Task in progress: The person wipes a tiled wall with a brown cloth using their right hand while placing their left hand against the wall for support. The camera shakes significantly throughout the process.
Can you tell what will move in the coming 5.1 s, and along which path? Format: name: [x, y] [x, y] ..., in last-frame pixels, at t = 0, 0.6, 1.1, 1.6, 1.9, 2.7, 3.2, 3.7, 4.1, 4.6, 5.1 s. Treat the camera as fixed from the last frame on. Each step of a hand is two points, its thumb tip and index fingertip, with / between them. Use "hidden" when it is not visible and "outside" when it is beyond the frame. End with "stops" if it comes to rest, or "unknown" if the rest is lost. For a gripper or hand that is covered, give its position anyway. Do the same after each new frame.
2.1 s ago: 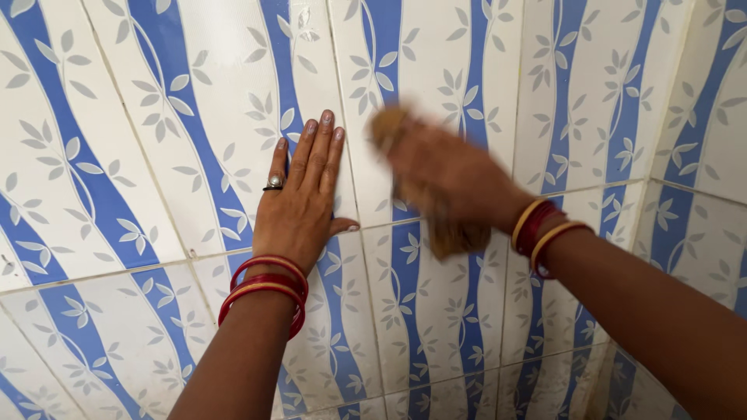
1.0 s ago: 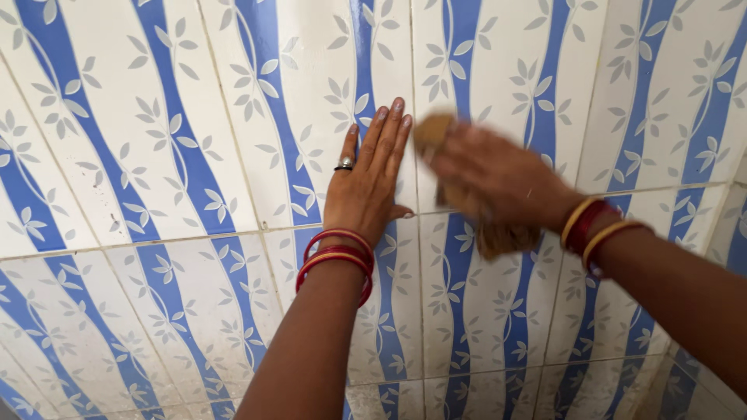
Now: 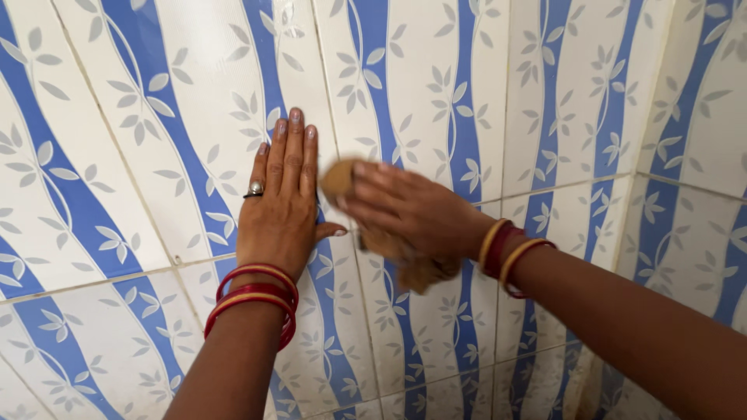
brown cloth: [388, 233] [375, 234] [364, 203] [360, 153] [357, 227] [267, 161] [269, 162] [273, 242] [222, 304] [174, 253] [182, 252]
left hand: [346, 234]/[310, 126] [346, 234]/[310, 129] [349, 234]/[311, 131] [314, 225]/[254, 124] [285, 232]/[218, 133] [209, 258]/[127, 159] [211, 253]/[137, 155] [212, 256]/[140, 158] [166, 274]/[65, 182] [152, 295]/[47, 201] [134, 319]/[43, 214]
right hand: [381, 225]/[347, 188] [364, 240]/[334, 192] [346, 215]/[337, 149] [340, 173]/[340, 100] [336, 212]/[299, 178] [266, 181]/[231, 105] [257, 187]/[217, 130] [255, 222]/[208, 187] [210, 282]/[157, 261] [171, 243]/[123, 198] [165, 227]/[97, 169]

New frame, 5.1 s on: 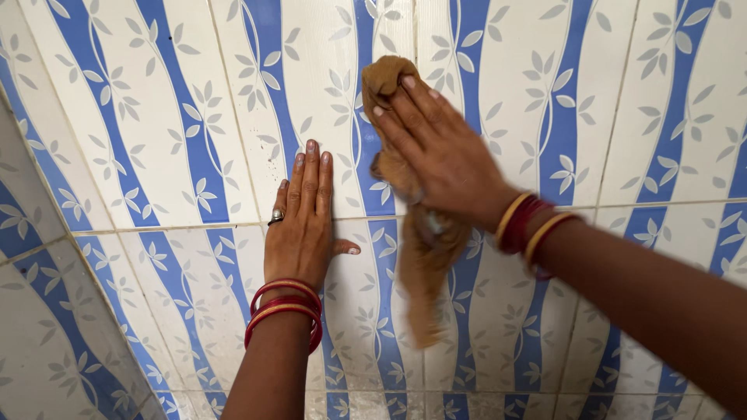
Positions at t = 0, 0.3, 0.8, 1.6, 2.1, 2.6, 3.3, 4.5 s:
brown cloth: [418, 204] [425, 283] [402, 291] [388, 286] [298, 293] [255, 245] [223, 278] [207, 199]
left hand: [359, 258]/[321, 154] [355, 255]/[312, 156] [352, 253]/[312, 156] [312, 272]/[263, 178] [276, 280]/[225, 211] [235, 276]/[172, 223] [192, 272]/[162, 229] [196, 237]/[197, 209]
right hand: [400, 181]/[375, 120] [400, 247]/[358, 233] [382, 252]/[351, 226] [355, 261]/[329, 247] [281, 257]/[250, 230] [250, 204]/[202, 172] [222, 240]/[179, 210] [202, 186]/[162, 153]

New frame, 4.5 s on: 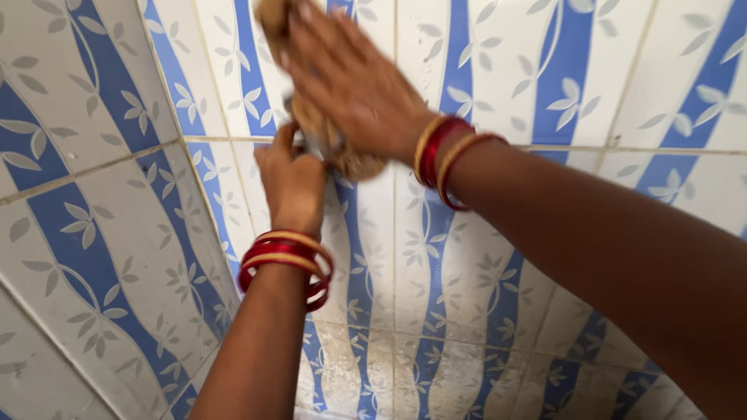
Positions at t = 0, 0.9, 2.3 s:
brown cloth: [321, 117] [249, 200] [584, 307]
left hand: [306, 159]/[306, 128] [227, 220]/[220, 210] [585, 247]/[532, 218]
right hand: [318, 100]/[283, 54] [261, 178]/[213, 152] [552, 296]/[535, 246]

